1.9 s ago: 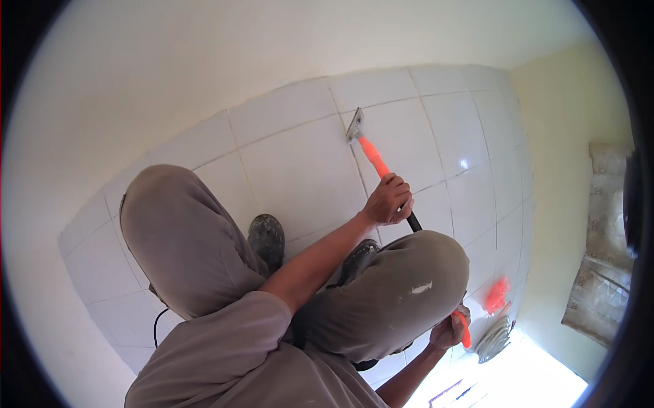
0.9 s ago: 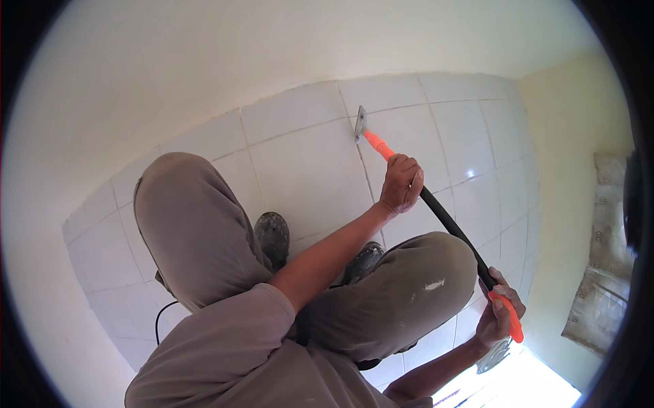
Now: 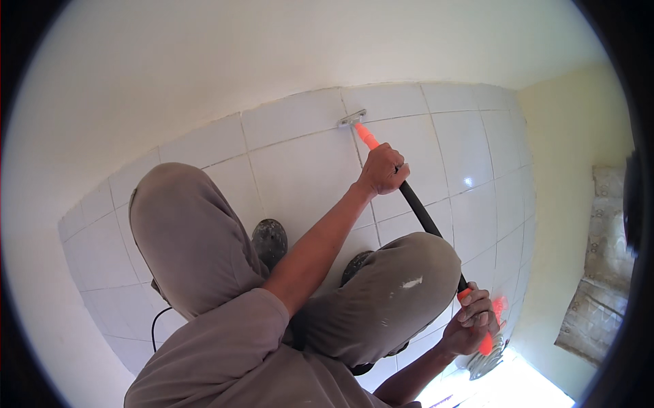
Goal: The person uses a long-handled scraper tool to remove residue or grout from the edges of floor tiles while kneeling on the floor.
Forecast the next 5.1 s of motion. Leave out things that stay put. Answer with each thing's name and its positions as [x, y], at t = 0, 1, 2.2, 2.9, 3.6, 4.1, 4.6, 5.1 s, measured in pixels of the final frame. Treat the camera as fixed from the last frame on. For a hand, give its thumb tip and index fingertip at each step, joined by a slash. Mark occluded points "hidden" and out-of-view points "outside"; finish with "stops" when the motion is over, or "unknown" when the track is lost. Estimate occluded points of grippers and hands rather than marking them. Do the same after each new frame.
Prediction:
long-handled orange and black scraper: [421, 212] [432, 217] [429, 257] [439, 246] [433, 248] [431, 238] [431, 243] [434, 251]
left hand: [405, 166]/[392, 171] [407, 159]/[395, 166] [400, 187]/[388, 192] [405, 168]/[394, 177] [401, 174]/[388, 182] [398, 166]/[387, 172] [398, 172]/[386, 177] [401, 177]/[389, 181]
right hand: [485, 313]/[465, 323] [502, 322]/[477, 329] [446, 393]/[466, 395] [470, 386]/[476, 388] [463, 368]/[472, 377] [464, 354]/[471, 366] [467, 356]/[470, 368] [468, 364]/[470, 374]

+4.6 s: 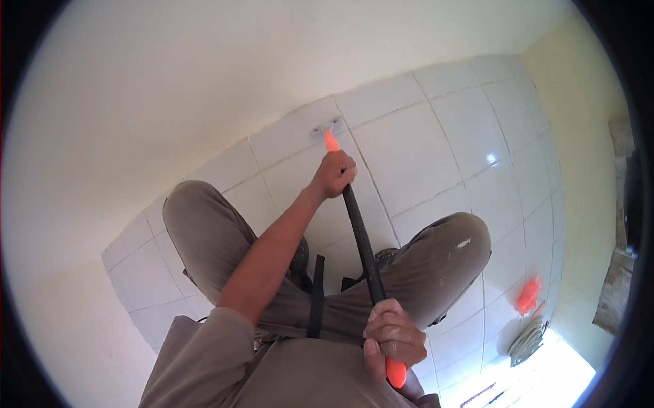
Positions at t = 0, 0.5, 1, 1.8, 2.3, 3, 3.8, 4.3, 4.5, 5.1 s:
long-handled orange and black scraper: [361, 233] [365, 240] [365, 232] [354, 213] [354, 214] [397, 209] [375, 180] [372, 180] [371, 175] [375, 173]
left hand: [352, 170]/[345, 176] [356, 175]/[347, 179] [358, 171]/[349, 175] [345, 154]/[336, 158] [345, 153]/[336, 159] [381, 149]/[369, 153] [364, 126]/[361, 137] [365, 127]/[364, 141] [361, 120]/[360, 135] [363, 118]/[361, 132]
right hand: [367, 335]/[379, 349] [369, 343]/[382, 355] [372, 336]/[385, 349] [364, 309]/[376, 324] [363, 308]/[374, 325] [424, 325]/[419, 327] [386, 290]/[392, 302] [369, 298]/[385, 311] [372, 286]/[387, 300] [388, 279]/[397, 291]

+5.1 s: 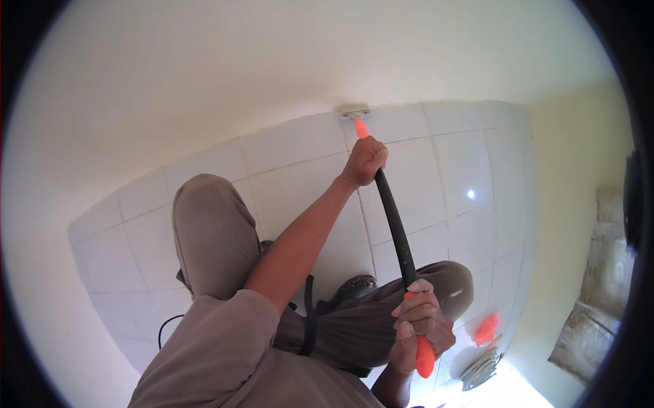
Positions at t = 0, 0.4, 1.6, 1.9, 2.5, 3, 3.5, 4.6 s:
long-handled orange and black scraper: [394, 217] [398, 222] [421, 207] [419, 197] [425, 199] [416, 202] [413, 204] [438, 204]
left hand: [384, 152]/[377, 163] [387, 158]/[380, 168] [401, 145]/[395, 160] [401, 139]/[395, 152] [401, 137]/[393, 149] [394, 140]/[388, 153] [391, 141]/[384, 154] [412, 139]/[403, 150]
right hand: [404, 324]/[404, 330] [411, 322]/[409, 328] [448, 305]/[442, 314] [456, 298]/[451, 310] [464, 301]/[459, 310] [443, 303]/[439, 314] [443, 301]/[438, 310] [481, 294]/[470, 303]

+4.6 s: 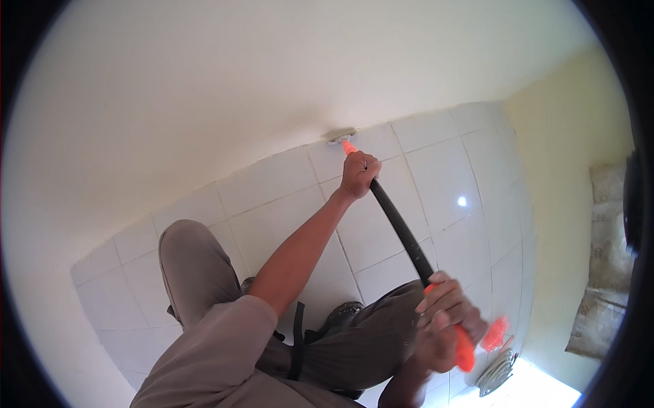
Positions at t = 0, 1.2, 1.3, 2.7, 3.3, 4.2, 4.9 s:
long-handled orange and black scraper: [401, 225] [415, 218] [421, 213] [429, 209] [431, 294] [431, 315] [433, 302]
left hand: [377, 163]/[370, 175] [391, 166]/[380, 175] [394, 161]/[383, 170] [403, 161]/[389, 166] [421, 239]/[412, 243] [426, 264]/[408, 268] [423, 252]/[404, 253]
right hand: [440, 314]/[435, 323] [457, 310]/[452, 321] [464, 300]/[459, 312] [477, 279]/[467, 290] [471, 386]/[461, 391] [471, 402]/outside [472, 393]/[463, 401]

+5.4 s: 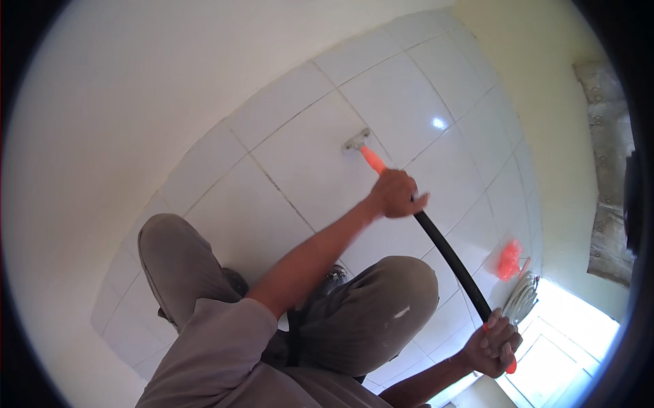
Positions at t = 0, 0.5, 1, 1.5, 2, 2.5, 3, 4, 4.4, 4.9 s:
long-handled orange and black scraper: [445, 248] [446, 230] [439, 222] [427, 222] [437, 227] [422, 208] [421, 215] [418, 200] stops
left hand: [423, 193]/[400, 198] [420, 174]/[395, 177] [413, 170]/[390, 175] [403, 166]/[380, 169] [407, 167]/[385, 171] [395, 153]/[373, 158] [393, 150]/[373, 154] [388, 141]/[369, 145] stops
right hand: [507, 342]/[497, 351] [516, 327]/[504, 339] [515, 322]/[503, 333] [503, 323]/[492, 335] [510, 328]/[500, 339] [499, 319]/[490, 330] [491, 323]/[481, 333] [494, 305]/[481, 319] [494, 305]/[482, 320] [498, 296]/[487, 313]

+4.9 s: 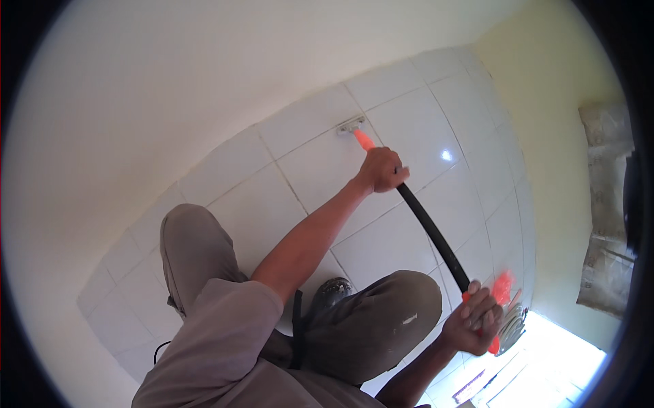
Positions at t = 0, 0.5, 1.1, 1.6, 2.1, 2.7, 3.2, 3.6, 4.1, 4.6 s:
long-handled orange and black scraper: [429, 226] [431, 236] [428, 226] [419, 227] [406, 235] [392, 237] [387, 232] [388, 236] [387, 235] [382, 230]
left hand: [405, 171]/[388, 174] [402, 176]/[386, 180] [400, 169]/[382, 174] [391, 171]/[375, 178] [381, 170]/[366, 176] [369, 174]/[354, 180] [365, 170]/[351, 174] [368, 178]/[353, 183] [366, 178]/[352, 183] [364, 172]/[350, 177]
right hand: [493, 312]/[482, 327] [493, 326]/[482, 338] [495, 316]/[484, 327] [493, 323]/[482, 337] [468, 335]/[460, 346] [446, 333]/[439, 344] [438, 328]/[433, 339] [440, 334]/[433, 344] [442, 334]/[434, 345] [435, 333]/[430, 343]

